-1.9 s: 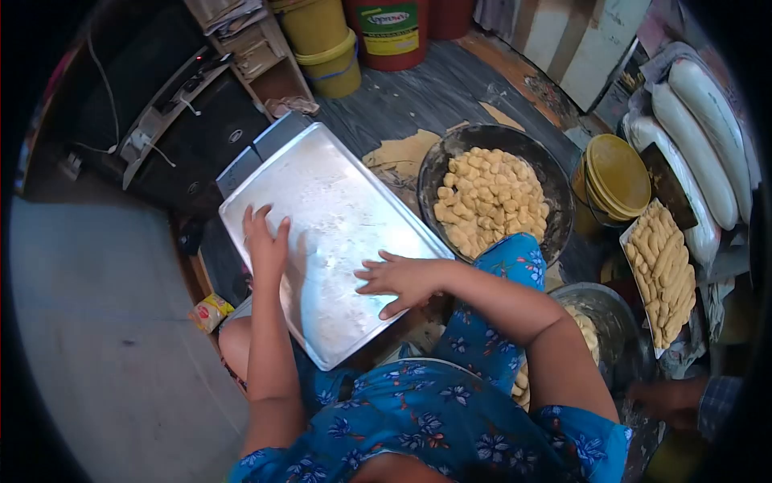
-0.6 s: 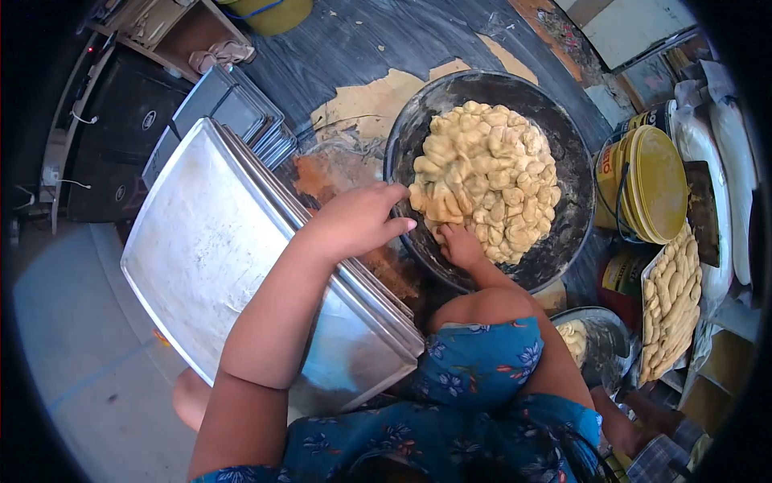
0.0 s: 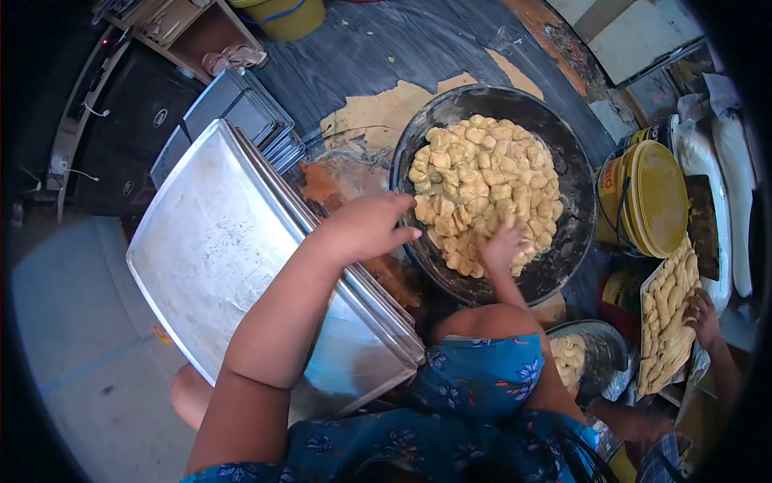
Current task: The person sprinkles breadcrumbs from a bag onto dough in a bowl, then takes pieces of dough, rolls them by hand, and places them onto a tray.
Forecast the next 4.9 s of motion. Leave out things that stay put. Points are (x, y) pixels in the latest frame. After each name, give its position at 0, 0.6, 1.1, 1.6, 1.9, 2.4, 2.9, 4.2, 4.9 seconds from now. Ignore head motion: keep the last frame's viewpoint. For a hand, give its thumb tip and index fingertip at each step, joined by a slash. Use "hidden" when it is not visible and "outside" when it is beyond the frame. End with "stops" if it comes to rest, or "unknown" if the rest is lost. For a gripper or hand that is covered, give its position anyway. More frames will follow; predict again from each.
yellow breadcrumb bag: (163, 334) (163, 334) (163, 334) (163, 334) (172, 319) (149, 343) (138, 473) (682, 254) (676, 287)
left hand: (416, 234)/(410, 203) (365, 242)/(362, 194) (147, 353)/(151, 347) (166, 347)/(175, 350) (168, 326)/(174, 330) (134, 336)/(138, 336) (105, 470)/(113, 470) (345, 327)/(333, 309) (339, 325)/(332, 311)
right hand: (477, 231)/(502, 212) (505, 233)/(514, 206) (223, 430)/(170, 401) (243, 370)/(216, 333) (240, 368)/(216, 332) (236, 372)/(209, 338) (218, 431)/(199, 385) (681, 313)/(711, 295) (682, 327)/(701, 309)

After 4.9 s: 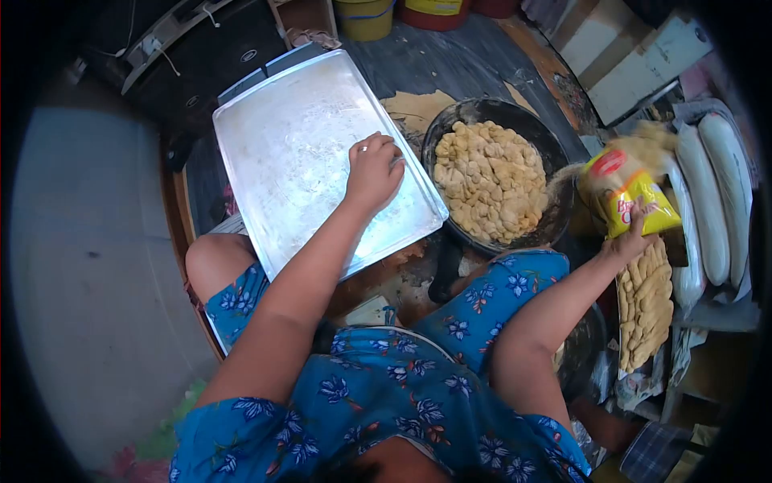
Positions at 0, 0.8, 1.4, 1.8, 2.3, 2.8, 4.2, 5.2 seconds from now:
yellow breadcrumb bag: (625, 190) (602, 136) (599, 124) (621, 164) (602, 108) (563, 83) (588, 160) (285, 284)
left hand: (401, 164)/(398, 156) (400, 163)/(397, 158) (401, 164)/(400, 158) (400, 165)/(398, 159) (401, 164)/(401, 159) (400, 165)/(398, 161) (420, 166)/(418, 157) (217, 306)/(207, 287)
right hand: (634, 204)/(649, 201) (606, 135)/(627, 144) (605, 125)/(622, 127) (627, 161)/(645, 170) (604, 104)/(626, 115) (568, 79)/(589, 88) (592, 188)/(593, 173) (333, 256)/(298, 264)

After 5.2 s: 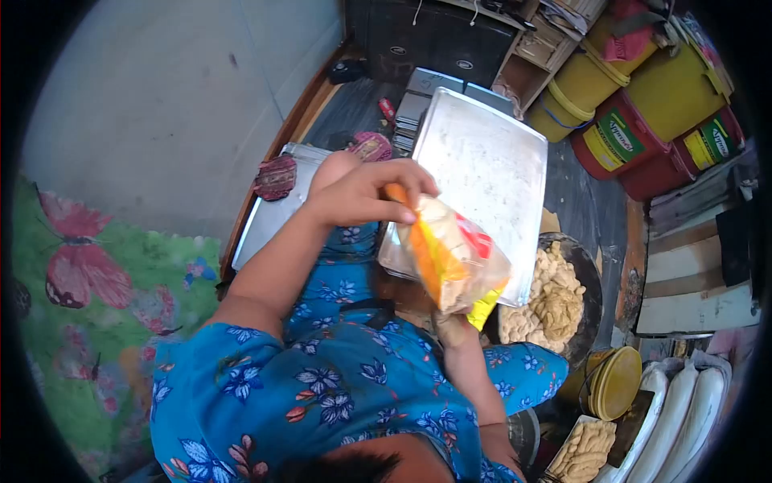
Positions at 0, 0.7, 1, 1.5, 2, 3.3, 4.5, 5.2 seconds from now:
yellow breadcrumb bag: (452, 257) (303, 220) (278, 179) (306, 106) (320, 136) (345, 145) stops
left hand: (409, 224)/(417, 205) (265, 154)/(268, 148) (243, 102)/(243, 106) (308, 87)/(298, 86) (315, 134)/(309, 131) (475, 172)/(471, 169) (470, 175)/(470, 176) (496, 193)/(495, 194)
right hand: (474, 267)/(448, 251) (330, 238)/(309, 269) (421, 279)/(394, 281) (438, 309)/(432, 308) (481, 326)/(487, 319) (504, 310)/(508, 309) (456, 315)/(453, 315) (531, 302)/(531, 299)

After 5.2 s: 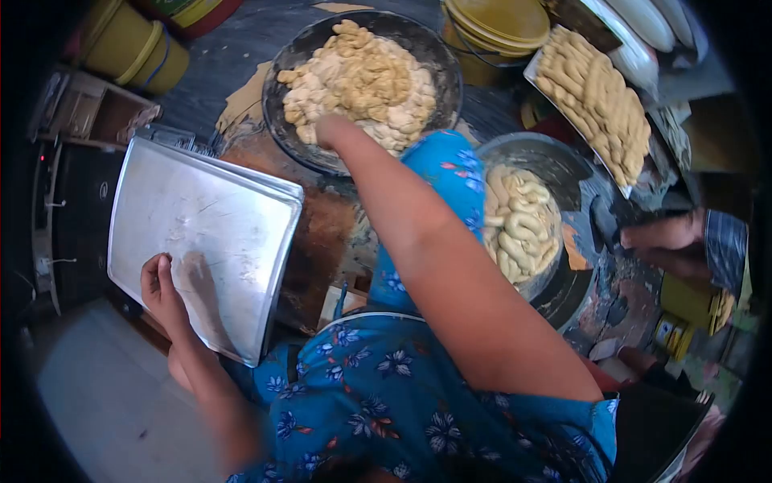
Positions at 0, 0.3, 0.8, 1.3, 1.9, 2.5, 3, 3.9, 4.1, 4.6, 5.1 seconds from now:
yellow plastic bucket: (497, 18) (497, 18) (497, 18) (497, 18) (495, 13) (495, 15) (493, 15) (488, 15) (488, 13) (487, 16) (508, 36)
left hand: (162, 259)/(165, 254) (251, 207)/(247, 191) (438, 160)/(435, 146) (428, 161)/(416, 155) (413, 153)/(403, 146) (409, 151)/(399, 146) (416, 148)/(406, 138) (419, 87)/(422, 86) (412, 85)/(415, 84) (447, 60)/(461, 38) (451, 60)/(462, 47)
right hand: (326, 142)/(323, 139) (416, 91)/(395, 58) (468, 246)/(468, 230) (483, 29)/(511, 13) (470, 57)/(482, 30) (466, 61)/(478, 34) (469, 58)/(480, 40) (468, 60)/(472, 49) (465, 53)/(472, 48) (467, 33)/(467, 47) (494, 49)/(502, 48)

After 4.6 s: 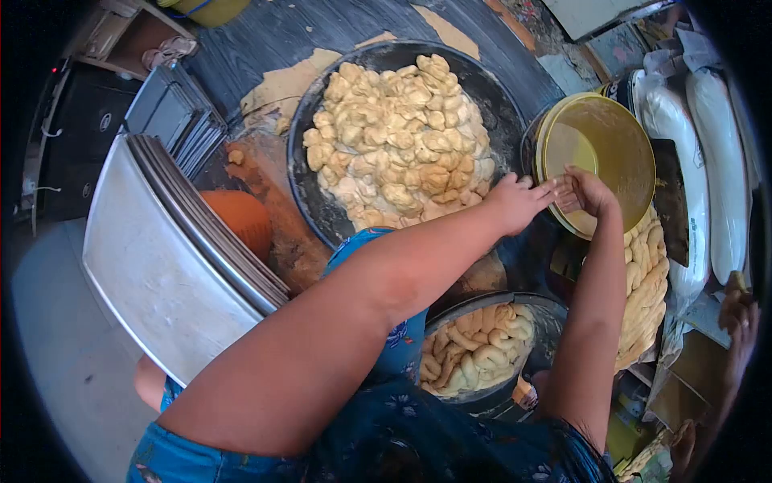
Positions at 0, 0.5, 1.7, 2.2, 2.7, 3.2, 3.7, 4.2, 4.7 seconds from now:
left hand: (522, 208)/(554, 190) (526, 208)/(548, 196) (149, 170)/(146, 156) (147, 172)/(145, 160) (147, 168)/(146, 155) (146, 166)/(144, 156) (148, 164)/(147, 154) (148, 165)/(146, 155) (92, 228)/(91, 210)
right hand: (563, 170)/(551, 182) (573, 174)/(581, 175) (264, 122)/(249, 102) (268, 132)/(265, 123) (227, 170)/(230, 167) (357, 126)/(360, 108) (382, 243)/(381, 209) (395, 222)/(418, 197) (393, 237)/(399, 206)

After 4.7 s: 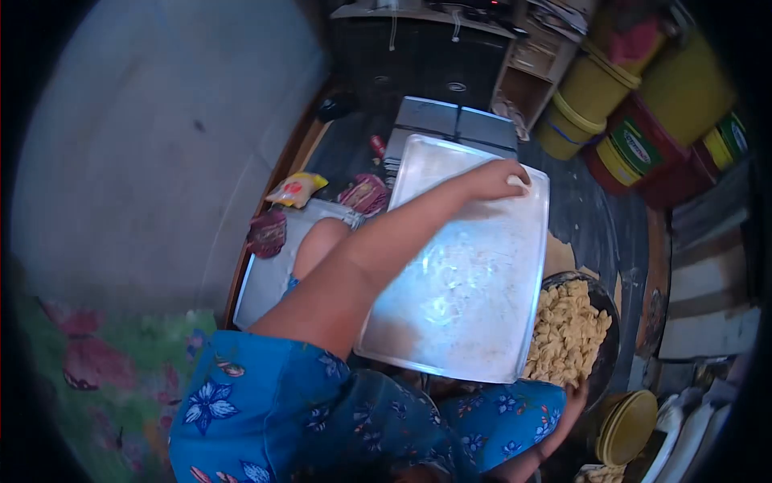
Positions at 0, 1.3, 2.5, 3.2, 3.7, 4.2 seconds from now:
yellow breadcrumb bag: (297, 188) (302, 180) (565, 427) (643, 378) (629, 411) (644, 413)
left hand: (523, 196)/(525, 185) (290, 180)/(292, 185) (606, 445)/(586, 438) (535, 332)/(539, 311) stops
right hand: (570, 383)/(579, 374) (468, 301)/(488, 278) (552, 470)/(562, 416) (631, 391)/(647, 394) (618, 428)/(632, 424) (636, 426)/(648, 425)

